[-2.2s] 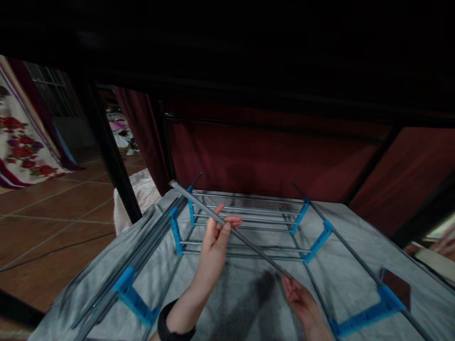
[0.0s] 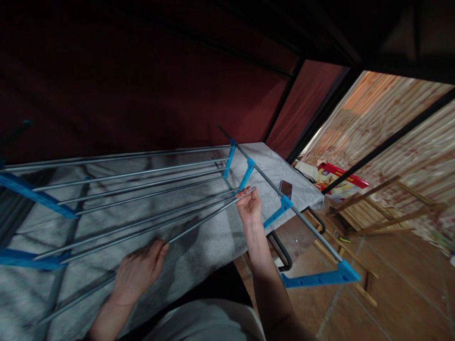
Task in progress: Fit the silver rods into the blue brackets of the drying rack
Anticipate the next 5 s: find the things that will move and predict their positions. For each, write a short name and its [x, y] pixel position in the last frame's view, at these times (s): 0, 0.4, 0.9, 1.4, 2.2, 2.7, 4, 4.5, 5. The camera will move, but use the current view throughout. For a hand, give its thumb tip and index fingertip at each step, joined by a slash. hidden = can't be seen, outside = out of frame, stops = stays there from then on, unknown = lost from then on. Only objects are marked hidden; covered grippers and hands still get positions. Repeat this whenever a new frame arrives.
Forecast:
silver metal rod: [171, 242] [170, 239] [162, 236] [164, 229] [164, 231] [166, 231] [178, 225] [180, 225] [170, 223]
left hand: [165, 247]/[162, 251] [164, 245]/[163, 249] [161, 240]/[160, 240] [165, 234]/[162, 233] [166, 234]/[163, 235] [162, 241]/[160, 238] [143, 235]/[136, 241] [136, 234]/[132, 240] [121, 240]/[119, 246]
right hand: [255, 188]/[250, 190] [251, 188]/[248, 189] [239, 184]/[237, 181] [240, 182]/[238, 181] [243, 181]/[240, 181] [246, 183]/[244, 184] unknown

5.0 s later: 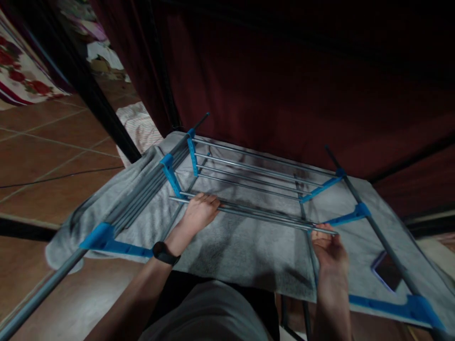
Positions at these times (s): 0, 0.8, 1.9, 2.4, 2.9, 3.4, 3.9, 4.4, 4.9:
silver metal rod: [245, 214] [244, 210] [246, 206] [247, 204] stops
right hand: [332, 233]/[333, 228] [324, 215]/[327, 214] [329, 225]/[333, 224] [332, 225]/[343, 216] [330, 224]/[342, 217] [330, 224]/[341, 218] [331, 223]/[340, 216] [329, 223]/[339, 215] [329, 224]/[340, 220]

